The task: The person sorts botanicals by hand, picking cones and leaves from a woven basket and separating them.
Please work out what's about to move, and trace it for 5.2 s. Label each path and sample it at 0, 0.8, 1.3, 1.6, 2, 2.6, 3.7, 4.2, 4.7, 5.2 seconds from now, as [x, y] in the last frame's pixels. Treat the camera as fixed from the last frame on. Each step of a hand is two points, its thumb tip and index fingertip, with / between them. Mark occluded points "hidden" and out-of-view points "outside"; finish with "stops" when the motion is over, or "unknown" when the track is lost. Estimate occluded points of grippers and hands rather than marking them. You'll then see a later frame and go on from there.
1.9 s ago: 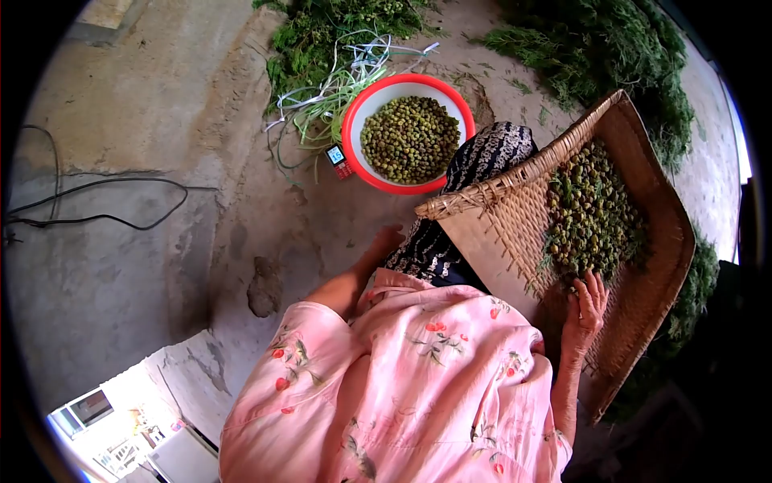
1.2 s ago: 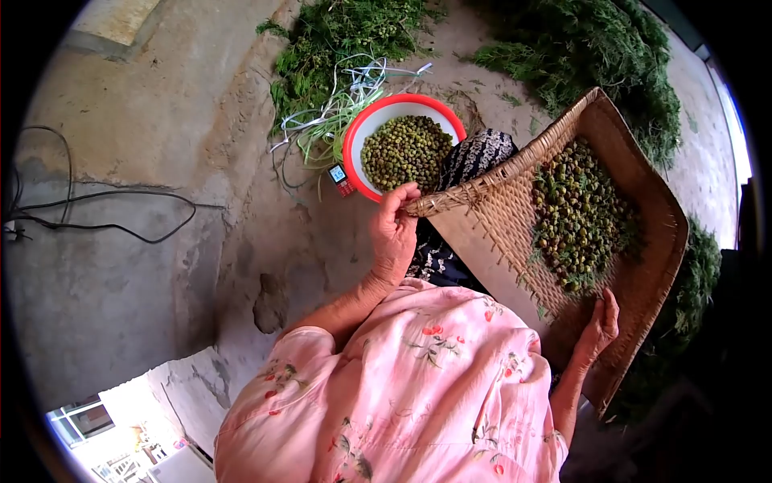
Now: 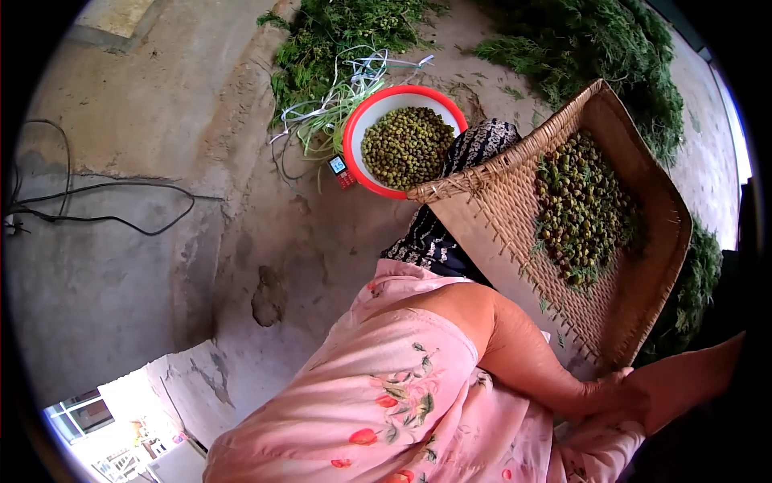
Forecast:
left hand: [612, 436]/[611, 417] [586, 420]/[582, 414] [566, 224]/[568, 221] [571, 260]/[576, 254] [538, 358]/[547, 353] [502, 324]/[518, 316] [564, 243]/[569, 238] [563, 252]/[568, 245] [564, 258]/[570, 250] [561, 264]/[566, 255]

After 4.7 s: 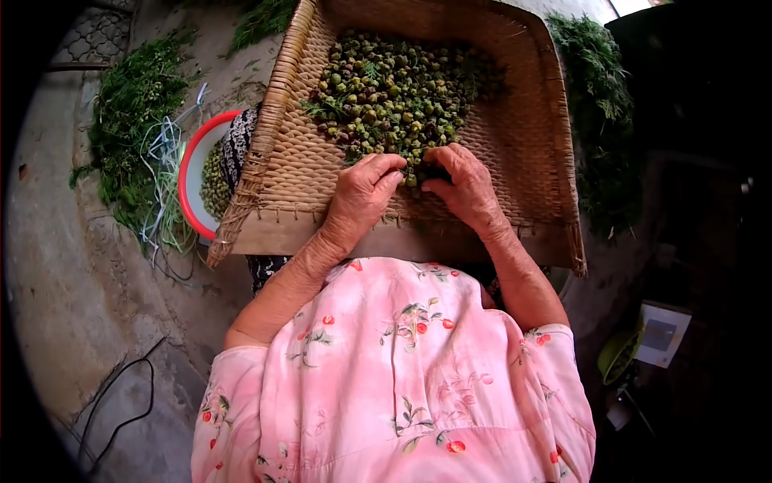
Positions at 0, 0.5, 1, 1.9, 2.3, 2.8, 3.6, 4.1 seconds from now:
small bunch of green leaf sprigs: [432, 173] [424, 176] [435, 173] [511, 129] [627, 199] hidden hidden hidden
left hand: [400, 175]/[401, 162] [404, 183]/[401, 170] [392, 164]/[396, 153] [412, 189]/[415, 172] [390, 177]/[394, 164] [404, 182]/[409, 155] [390, 172]/[393, 151] [400, 173]/[404, 153]
right hand: [428, 186]/[431, 161] [425, 191]/[423, 165] [423, 179]/[426, 166] [511, 135]/[508, 131] [621, 206]/[626, 199] [614, 214]/[621, 204] [480, 176]/[479, 170] [449, 178]/[446, 171]

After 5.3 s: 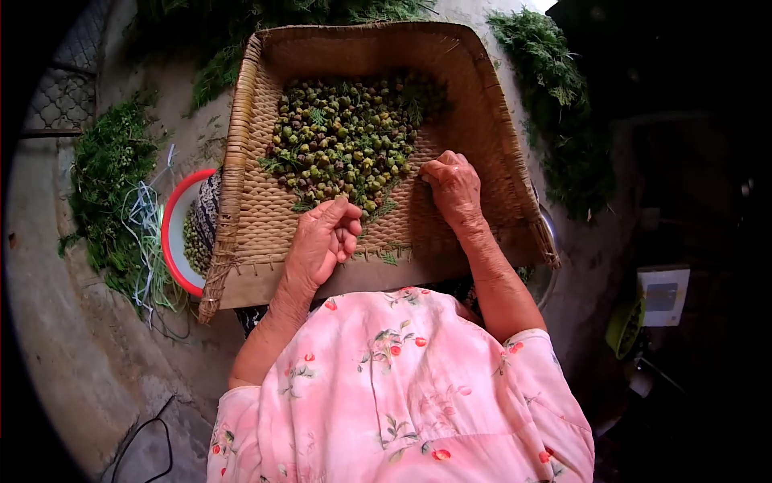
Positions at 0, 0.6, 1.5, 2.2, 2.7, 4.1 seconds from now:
left hand: [339, 198]/[354, 214] [342, 199]/[356, 213] [338, 194]/[351, 203] [340, 188]/[348, 201] [343, 178]/[361, 190] [335, 187]/[357, 195]
right hand: [429, 174]/[428, 173] [422, 174]/[428, 176] [360, 213]/[370, 213] [389, 210]/[388, 203] [378, 217]/[379, 200] [390, 195]/[382, 179]

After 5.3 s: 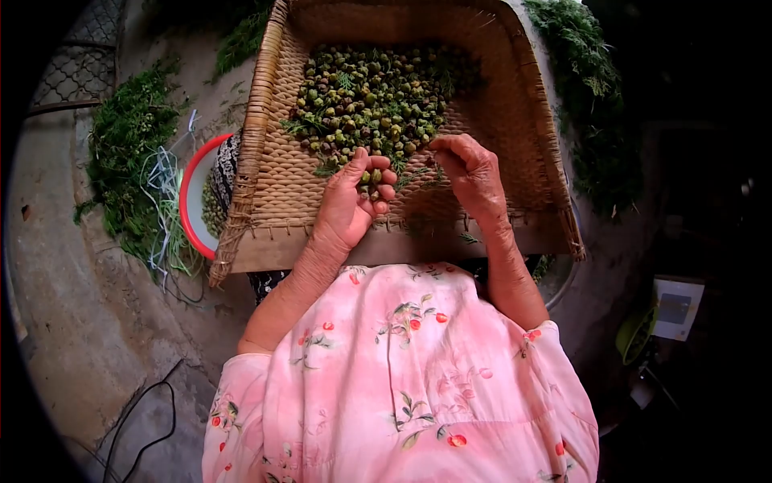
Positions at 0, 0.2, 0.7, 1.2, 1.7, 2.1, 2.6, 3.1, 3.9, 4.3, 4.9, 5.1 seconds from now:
right hand: [433, 160]/[432, 149] [435, 163]/[431, 155] [435, 149]/[437, 138] [424, 164]/[426, 148] [435, 133]/[440, 126] [444, 109]/[445, 97] [416, 149]/[418, 133] [435, 153]/[437, 137] [430, 160]/[435, 144] [411, 172]/[412, 155] [425, 140]/[426, 126] [433, 136]/[427, 121]

